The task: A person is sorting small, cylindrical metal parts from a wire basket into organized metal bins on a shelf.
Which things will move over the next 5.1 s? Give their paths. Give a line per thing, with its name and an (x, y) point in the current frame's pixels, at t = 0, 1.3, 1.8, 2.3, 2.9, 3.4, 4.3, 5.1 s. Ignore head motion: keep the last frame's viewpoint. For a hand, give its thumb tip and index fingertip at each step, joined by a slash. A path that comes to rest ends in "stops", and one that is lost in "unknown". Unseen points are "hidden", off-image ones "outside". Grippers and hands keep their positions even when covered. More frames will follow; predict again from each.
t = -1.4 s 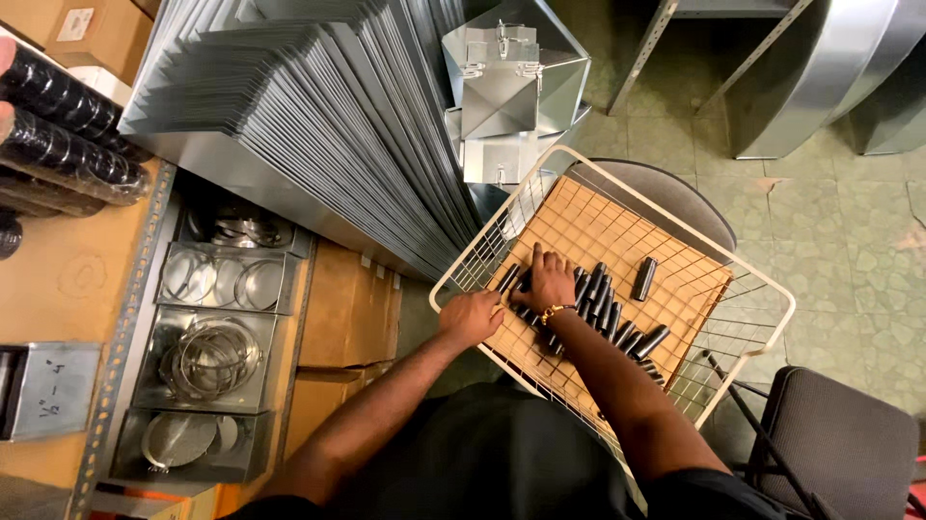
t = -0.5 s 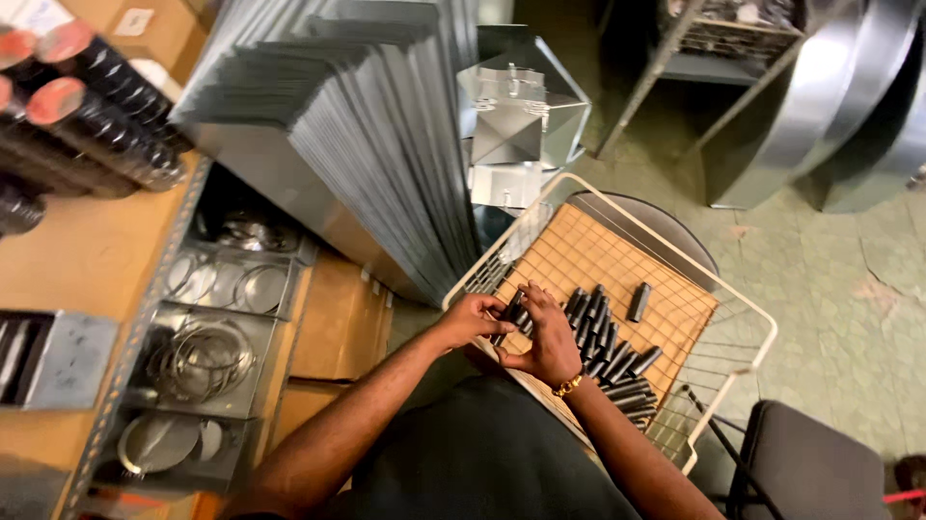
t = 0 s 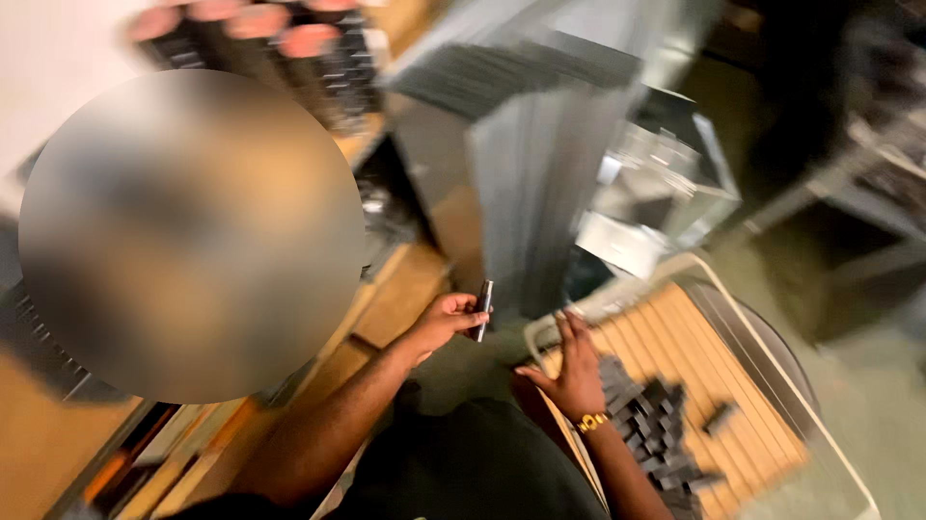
dark threaded pipe nipple: (483, 311) (81, 322) (123, 335) (169, 351) (160, 351) hidden hidden hidden
left hand: (490, 319)/(488, 313) (63, 349)/(57, 335) (93, 357)/(86, 351) (140, 365)/(132, 370) (135, 372)/(121, 367) (119, 270)/(120, 259) (559, 344)/(566, 335) (585, 377)/(583, 358)
right hand: (517, 371)/(557, 316) (386, 300)/(391, 233) (376, 284)/(372, 214) (466, 220)/(462, 207) (523, 223)/(522, 220) (475, 325)/(513, 262) (602, 404)/(653, 385) (614, 487)/(660, 471)

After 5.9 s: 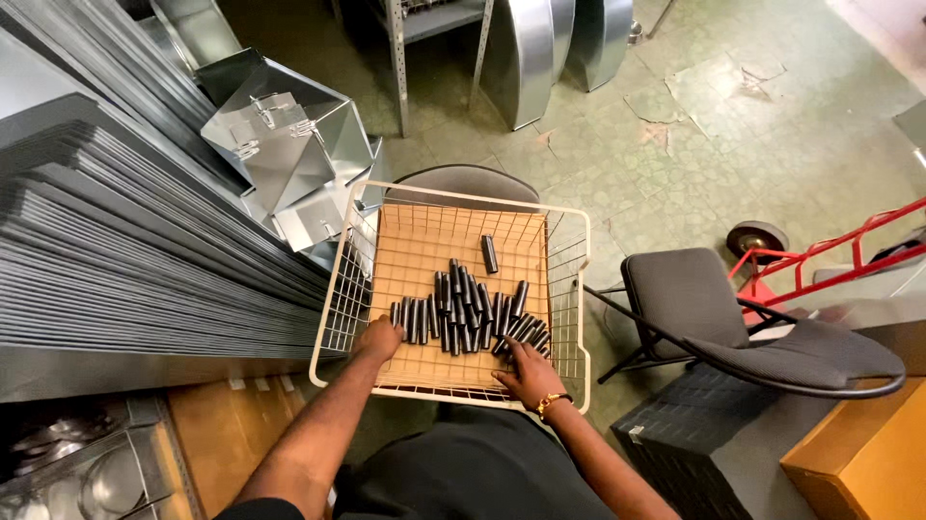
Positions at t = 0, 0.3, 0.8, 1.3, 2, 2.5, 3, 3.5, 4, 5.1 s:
dark threaded pipe nipple: (395, 315) (394, 305) (319, 324) (164, 476) outside outside outside outside outside hidden
left hand: (404, 324)/(393, 331) (400, 304)/(401, 318) (315, 323)/(324, 334) (170, 478)/(185, 488) outside outside outside outside outside (305, 407)/(305, 369)
right hand: (494, 377)/(504, 337) (481, 373)/(493, 333) (409, 400)/(403, 348) (321, 417)/(332, 352) outside outside outside outside outside (384, 397)/(385, 333)

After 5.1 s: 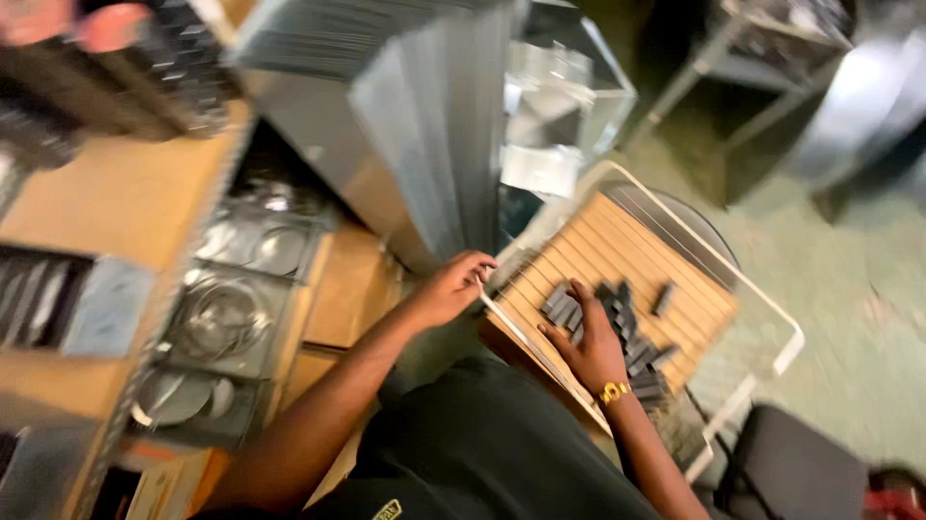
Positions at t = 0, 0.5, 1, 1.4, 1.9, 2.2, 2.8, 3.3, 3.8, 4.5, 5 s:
dark threaded pipe nipple: (554, 299) (554, 299) (555, 295) (555, 291) (419, 290) (107, 386) (11, 444) (54, 438) (43, 446) hidden hidden
left hand: (474, 290)/(493, 263) (543, 321)/(542, 301) (541, 322)/(538, 302) (551, 284)/(543, 279) (426, 297)/(423, 289) (127, 404)/(113, 378) (17, 468)/outside (31, 457)/(13, 476) (33, 460)/(22, 468) (159, 339)/(162, 307) (558, 333)/(559, 313)
right hand: (538, 329)/(572, 283) (564, 324)/(583, 289) (543, 319)/(565, 267) (542, 320)/(574, 256) (452, 346)/(452, 259) (403, 353)/(388, 268) (251, 349)/(152, 272) (141, 347)/(6, 263) (293, 313)/(264, 225) (490, 333)/(520, 254) (620, 407)/(666, 376)

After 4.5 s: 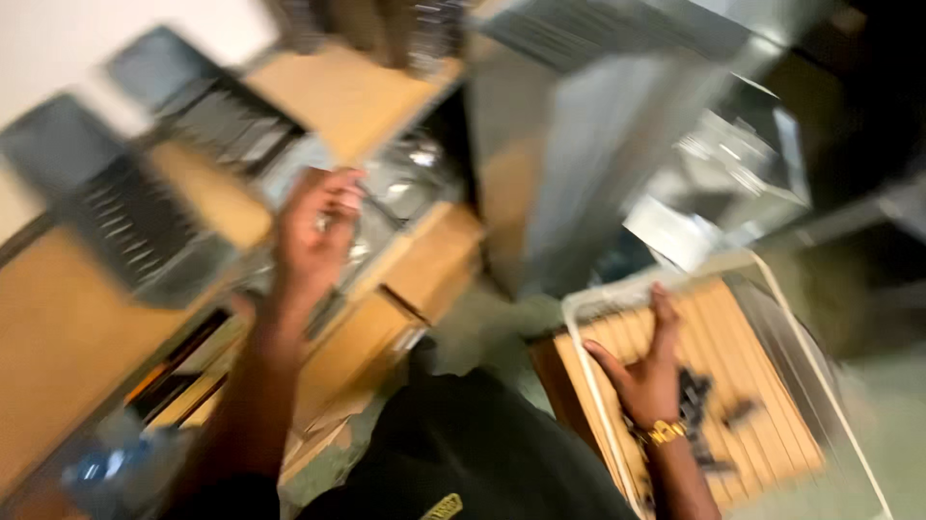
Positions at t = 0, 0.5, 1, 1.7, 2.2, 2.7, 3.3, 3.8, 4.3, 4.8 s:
dark threaded pipe nipple: hidden (639, 357) (639, 357) (642, 349) (647, 353) (701, 360) (584, 335) (352, 274) (136, 228) hidden
left hand: (347, 210)/(363, 187) (628, 388)/(637, 370) (640, 373)/(620, 360) (648, 359)/(626, 351) (656, 362)/(633, 361) (709, 364)/(702, 369) (593, 328)/(594, 340) (354, 299)/(374, 276) (132, 247)/(112, 234) (199, 230)/(203, 234)
right hand: (586, 346)/(653, 290) (660, 488)/(723, 487) (667, 496)/(707, 500) (665, 491)/(675, 505) (667, 493)/(675, 509) (665, 496)/(675, 515) (648, 488)/(666, 491) (552, 359)/(576, 334) (473, 318)/(501, 286) (430, 323)/(455, 296)

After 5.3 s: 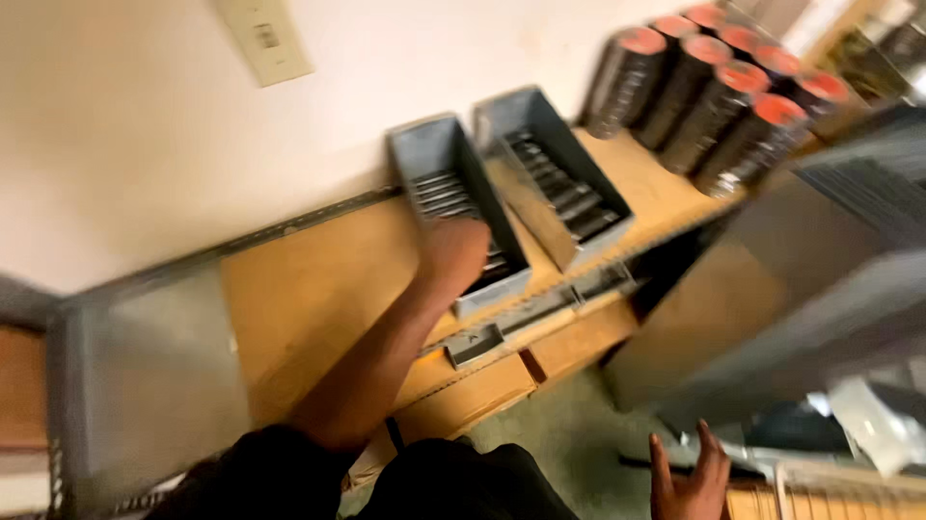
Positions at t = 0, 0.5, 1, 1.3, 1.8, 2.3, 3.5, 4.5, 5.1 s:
dark threaded pipe nipple: outside outside outside outside outside outside outside (616, 372) (464, 208)
left hand: (469, 250)/(469, 256) (684, 387)/(698, 384) outside outside outside outside outside (626, 390)/(626, 383) (474, 225)/(468, 207)
right hand: (653, 441)/(703, 423) outside outside outside outside outside outside (696, 418)/(725, 403) (658, 392)/(689, 369)

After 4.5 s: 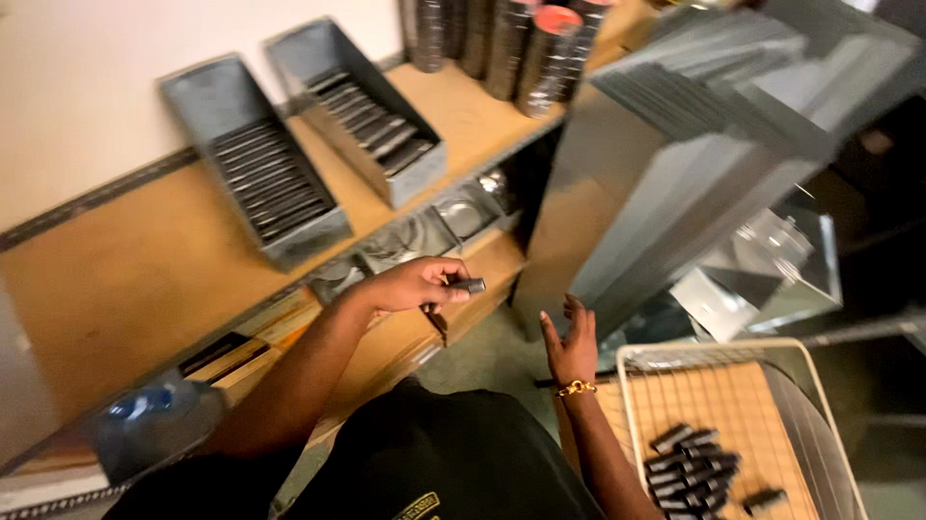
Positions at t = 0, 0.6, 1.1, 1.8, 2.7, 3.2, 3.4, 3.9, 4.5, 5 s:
dark threaded pipe nipple: (463, 286) (260, 140) (287, 178) hidden hidden hidden hidden hidden hidden hidden
dark threaded pipe nipple: (670, 438) (670, 438) (670, 438) (670, 438) (670, 438) (667, 426) (676, 428) (673, 424) (673, 423) (742, 445)
left hand: (466, 298)/(468, 293) (275, 156)/(267, 139) (287, 188)/(271, 171) (258, 161)/(279, 153) (661, 450)/(658, 444) (670, 445)/(642, 433) (685, 447)/(653, 439) (668, 438)/(654, 427) (668, 431)/(651, 434) (747, 459)/(738, 467)
right hand: (543, 315)/(566, 298) (500, 297)/(528, 272) (522, 323)/(549, 305) (580, 373)/(615, 357) outside outside outside outside outside outside

